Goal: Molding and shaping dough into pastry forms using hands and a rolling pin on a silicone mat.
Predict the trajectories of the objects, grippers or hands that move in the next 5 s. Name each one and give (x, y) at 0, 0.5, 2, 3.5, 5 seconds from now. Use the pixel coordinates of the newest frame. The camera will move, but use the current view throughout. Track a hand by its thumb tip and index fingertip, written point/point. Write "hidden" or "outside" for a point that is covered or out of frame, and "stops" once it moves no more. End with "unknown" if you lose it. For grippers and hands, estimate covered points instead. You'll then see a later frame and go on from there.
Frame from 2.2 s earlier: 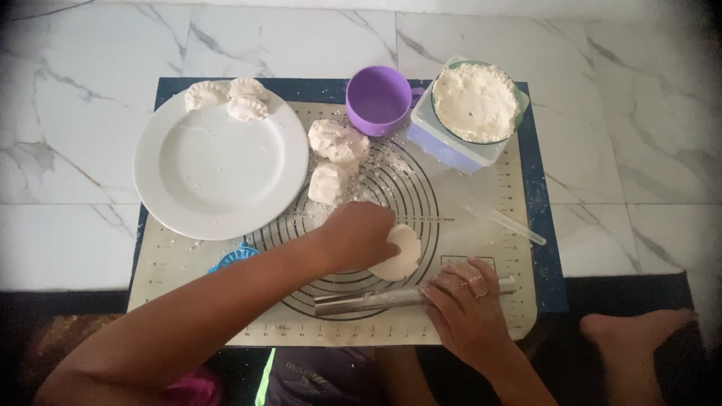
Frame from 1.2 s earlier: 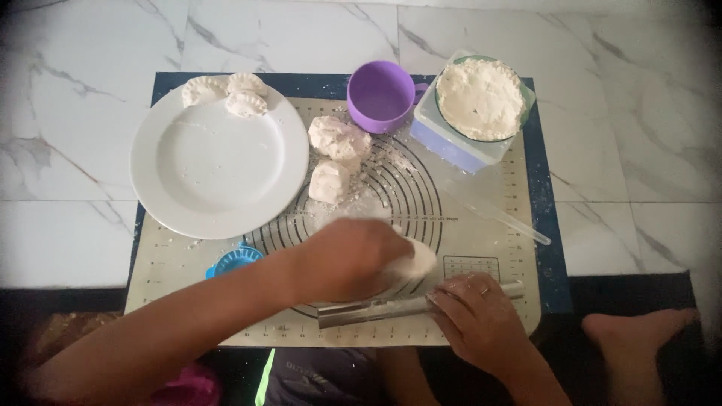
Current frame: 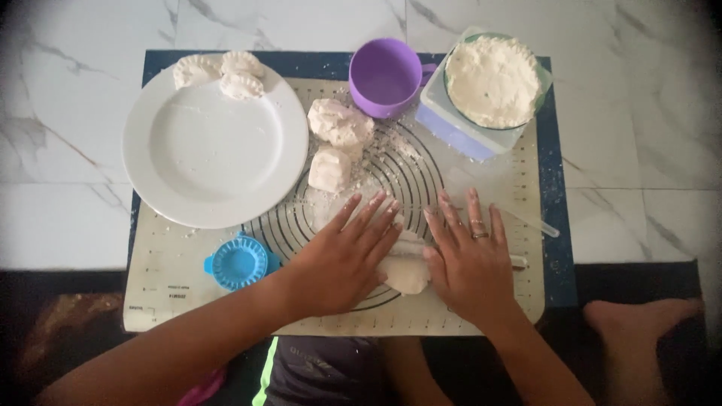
metal rolling pin: (423, 249) (417, 290) (454, 205) (442, 204) (442, 204)
left hand: (383, 270)/(401, 226) (377, 340)/(391, 285) (306, 128)/(310, 95) (314, 138)/(314, 107) (318, 143)/(318, 123)
right hand: (424, 246)/(425, 207) (422, 309)/(430, 268) (465, 225)/(466, 202) (402, 261)/(389, 221) (391, 289)/(397, 265)

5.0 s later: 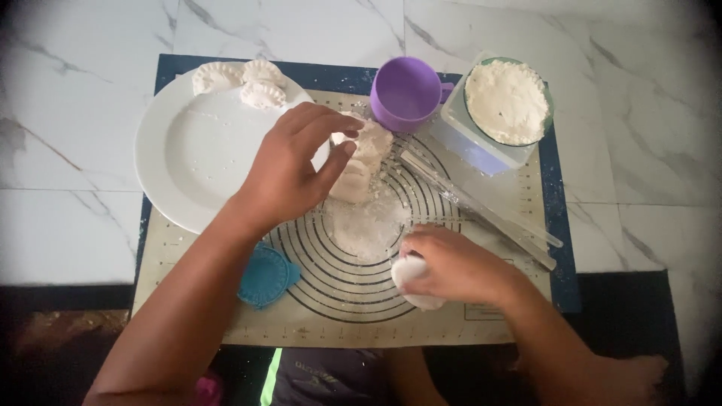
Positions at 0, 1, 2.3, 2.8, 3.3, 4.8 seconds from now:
flat round dough wrapper: (415, 281) (408, 244) (372, 226) stops
right hand: (407, 291)/(410, 268) (411, 240)/(401, 229) (402, 296)/(413, 277) (407, 226)/(393, 198) (414, 307)/(402, 269) (406, 304)/(413, 282)

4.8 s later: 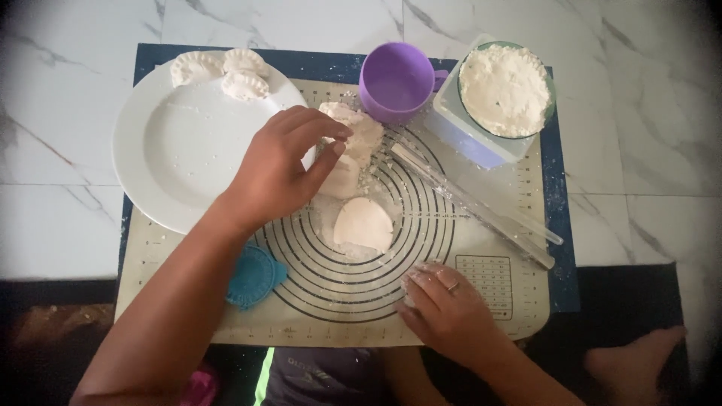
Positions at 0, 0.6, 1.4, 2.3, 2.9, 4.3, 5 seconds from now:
small dough scrap: (410, 294) (422, 266) (438, 229) (400, 270) (400, 272) (414, 253) hidden
right hand: (398, 305)/(406, 283) (412, 301)/(414, 294) (437, 245)/(451, 219) (389, 289)/(398, 258) (420, 292)/(403, 261) (414, 268)/(413, 238) (424, 317)/(391, 288)

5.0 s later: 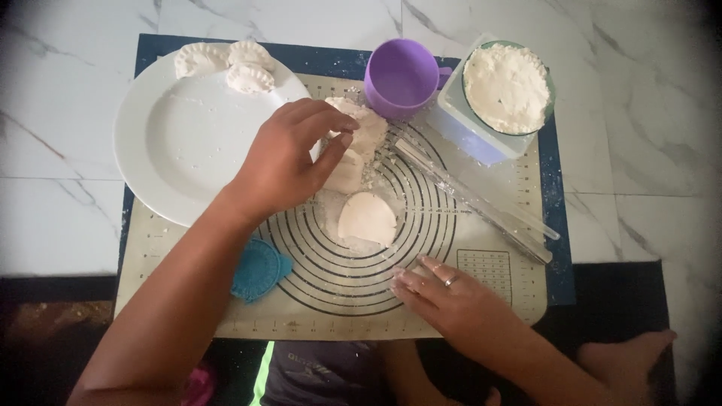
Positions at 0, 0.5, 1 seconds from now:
right hand: (426, 311)/(394, 283) (433, 307)/(410, 288) (472, 211)/(448, 189)

